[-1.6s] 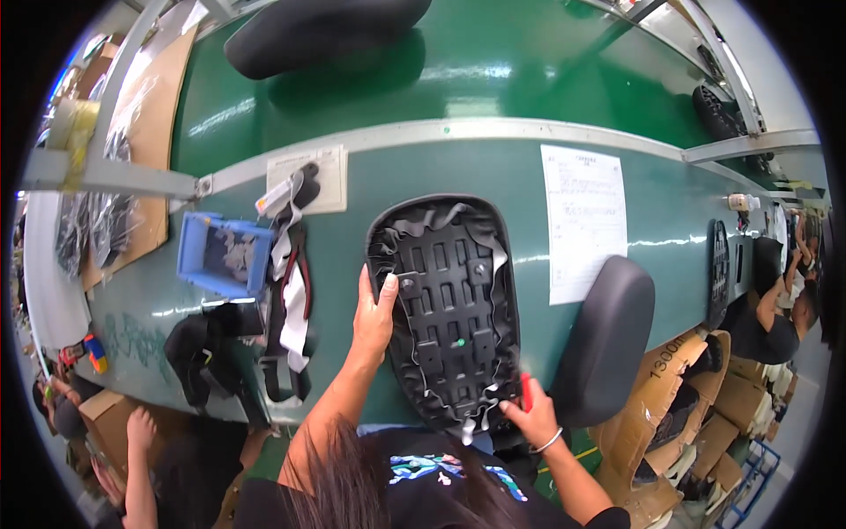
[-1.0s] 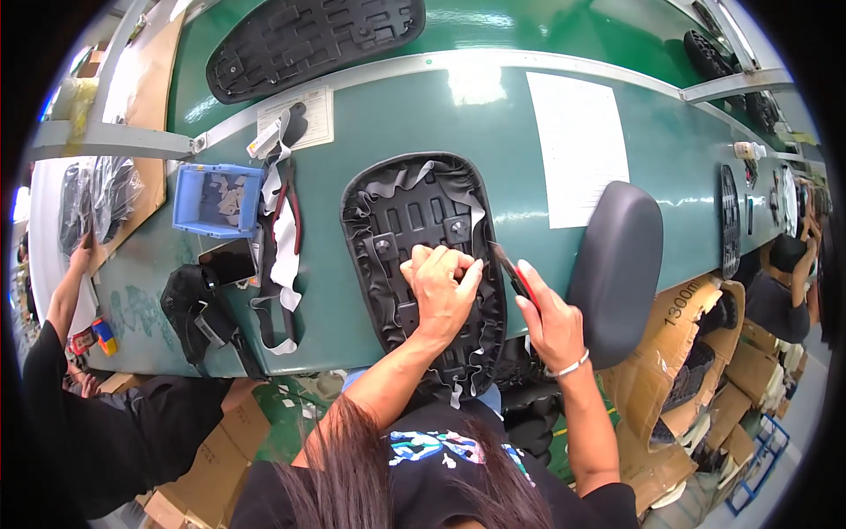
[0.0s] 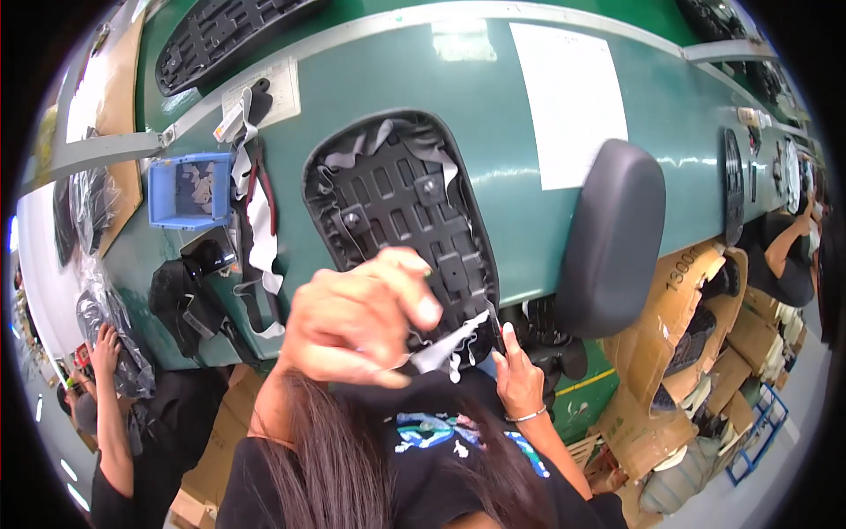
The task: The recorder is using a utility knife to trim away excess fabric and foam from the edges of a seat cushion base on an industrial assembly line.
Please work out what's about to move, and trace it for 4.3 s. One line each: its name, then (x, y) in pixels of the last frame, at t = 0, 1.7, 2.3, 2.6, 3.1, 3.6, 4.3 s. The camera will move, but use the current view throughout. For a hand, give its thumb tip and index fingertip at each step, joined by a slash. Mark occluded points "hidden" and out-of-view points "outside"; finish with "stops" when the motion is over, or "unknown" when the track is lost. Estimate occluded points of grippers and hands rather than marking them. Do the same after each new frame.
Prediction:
black seat cushion with ribbed base: (403, 238) (368, 237) (361, 238) (360, 232) (363, 236) (366, 224) (393, 222)
red utility knife: (498, 331) (519, 298) (506, 281) (509, 290) (508, 283) (500, 277) (495, 198)
black and white fabric strip: (443, 349) (473, 253) (427, 200) (408, 159) (368, 109) stops
black and white fabric strip: hidden hidden hidden hidden (484, 245) (461, 201) (470, 156)
left hand: (390, 377)/(377, 361) (468, 245)/(483, 219) (425, 169)/(401, 183) (412, 165)/(404, 139) (483, 251)/(464, 246) (466, 163)/(434, 162) (473, 157)/(451, 144)
right hand: (494, 356)/(509, 325) (518, 316)/(528, 282) (502, 297)/(515, 255) (508, 305)/(529, 267) (504, 299)/(520, 263) (496, 298)/(514, 259) (501, 227)/(506, 175)

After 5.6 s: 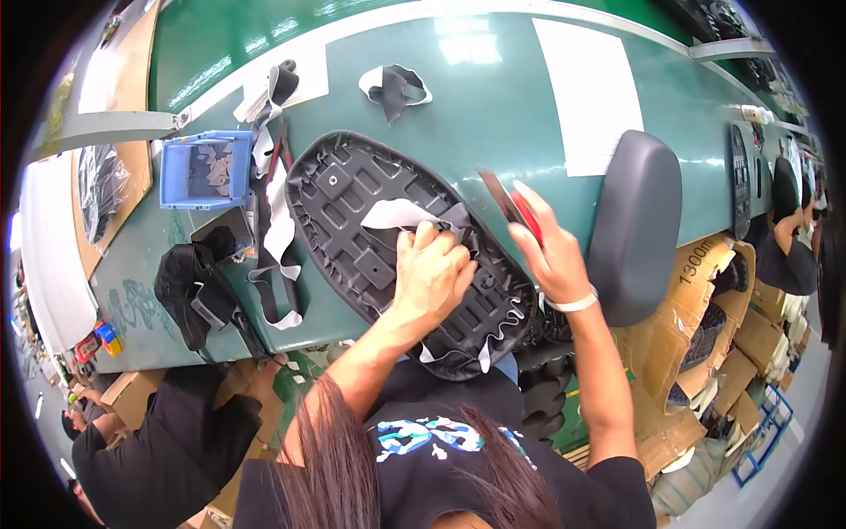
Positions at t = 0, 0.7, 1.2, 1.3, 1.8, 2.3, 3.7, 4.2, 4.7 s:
black seat cushion with ribbed base: (403, 251) (412, 251) (413, 248) (420, 244) (418, 248) (402, 224) (439, 292) (435, 302) outside
red utility knife: (516, 209) (527, 249) (533, 286) (543, 295) (544, 317) (563, 242) (551, 210) (540, 257) (495, 332)
black and white fabric strip: (416, 218) (423, 196) (461, 307) (465, 309) (477, 277) (456, 189) (496, 196) (453, 149) (324, 136)
left hand: (473, 271)/(459, 265) (466, 240)/(460, 230) (459, 323)/(419, 314) (466, 320)/(431, 319) (502, 268)/(473, 258) (525, 227)/(518, 215) (524, 190)/(503, 173) (496, 130)/(442, 129) (242, 93)/(236, 85)
right hand: (515, 227)/(522, 187) (534, 264)/(527, 225) (543, 309)/(538, 270) (550, 321)/(552, 283) (547, 346)/(556, 310) (566, 266)/(574, 226) (559, 243)/(555, 193) (528, 284)/(560, 243) (486, 337)/(510, 307)

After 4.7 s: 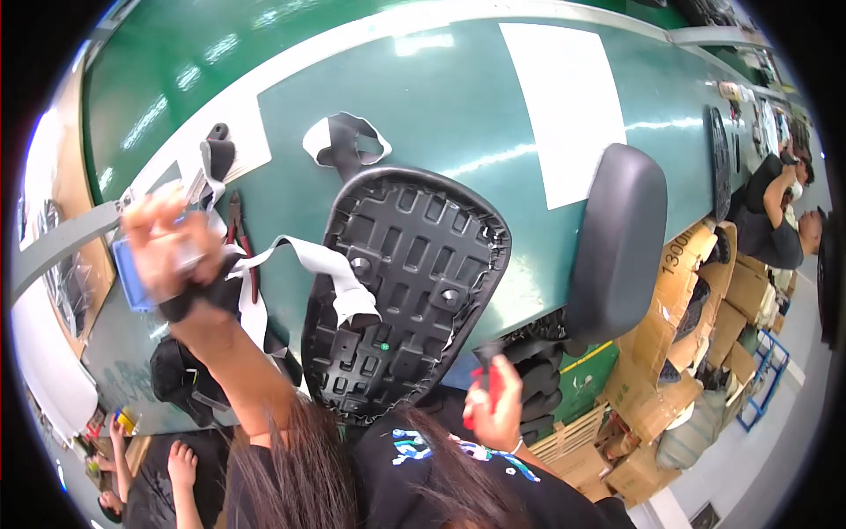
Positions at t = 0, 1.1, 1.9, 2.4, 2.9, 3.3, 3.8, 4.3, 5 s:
black seat cushion with ribbed base: hidden outside (417, 316) (416, 314) (417, 320) (427, 345) (390, 307) (385, 295) (388, 283)
red utility knife: (485, 384) (548, 4) (539, 318) (493, 303) (513, 360) (511, 367) (519, 378) (525, 322) (515, 316)
black and white fabric strip: (278, 258) (389, 257) (352, 372) (352, 372) hidden hidden hidden hidden hidden
black and white fabric strip: hidden hidden (446, 276) (454, 280) (447, 316) (454, 349) (423, 311) (408, 270) (475, 213)
left hand: (173, 243)/(163, 228) (393, 277)/(395, 257) (453, 297)/(437, 299) (467, 290)/(446, 306) (438, 259)/(450, 270) (463, 327)/(460, 359) (493, 368)/(482, 360) (518, 300)/(507, 299) (497, 194)/(480, 206)
right hand: (476, 391)/(496, 356) outside (527, 332)/(537, 301) (511, 331)/(502, 295) (518, 378)/(519, 350) (512, 390)/(518, 368) (518, 392)/(526, 367) (530, 341)/(534, 308) (506, 339)/(531, 300)

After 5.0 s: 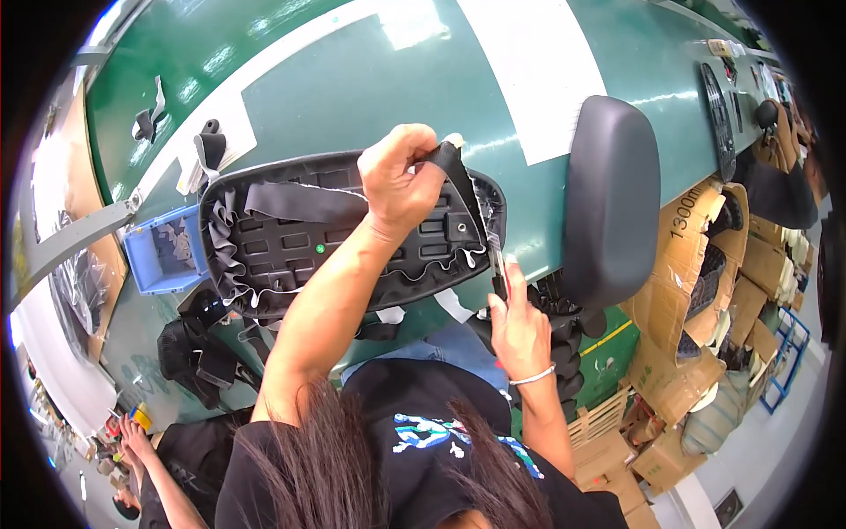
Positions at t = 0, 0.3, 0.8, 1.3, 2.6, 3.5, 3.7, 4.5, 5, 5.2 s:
black seat cushion with ribbed base: (350, 238) (366, 247) (347, 195) (297, 179) (367, 267) (399, 312) (401, 320) (420, 340) (383, 283) (369, 277)
red utility knife: (500, 274) (507, 227) (477, 208) (428, 152) (404, 170) (501, 296) (520, 312) (529, 331) (531, 278) (512, 304)
black and white fabric strip: (430, 161) (403, 100) (335, 82) (271, 121) (327, 268) (397, 339) (421, 354) (476, 387) (425, 259) (439, 226)
left hand: (451, 141)/(433, 154) (406, 79)/(405, 115) (297, 49)/(340, 100) (276, 100)/(291, 109) (332, 325)/(313, 302) (476, 307)/(443, 322) (465, 328)/(432, 342) (448, 403)/(410, 414) (511, 265)/(479, 268) (439, 196)/(430, 224)
right hand: (492, 299)/(515, 255) (513, 254)/(518, 210) (486, 242)/(483, 188) (451, 182)/(420, 138) (401, 209)/(421, 134) (527, 313)/(508, 283) (536, 331)/(524, 302) (531, 354)/(541, 321) (532, 298)/(542, 253) (511, 329)/(526, 285)

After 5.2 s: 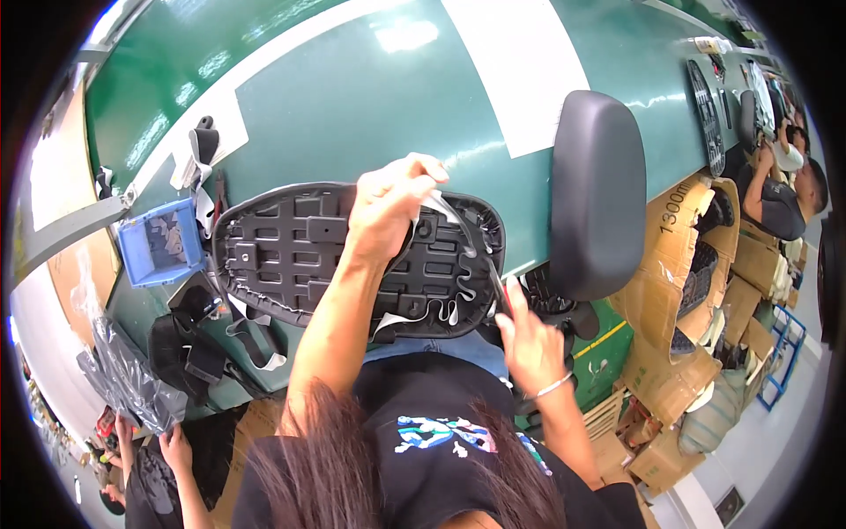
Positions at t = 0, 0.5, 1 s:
black seat cushion with ribbed base: (357, 258) (350, 237) (340, 225)
red utility knife: (501, 294) (514, 211) (499, 264)
black and white fabric strip: (426, 209) (365, 219) (377, 168)
left hand: (426, 180)/(417, 207) (465, 193)/(439, 188) (383, 128)/(373, 154)
right hand: (501, 319)/(515, 275) (516, 234)/(522, 184) (501, 292)/(510, 246)

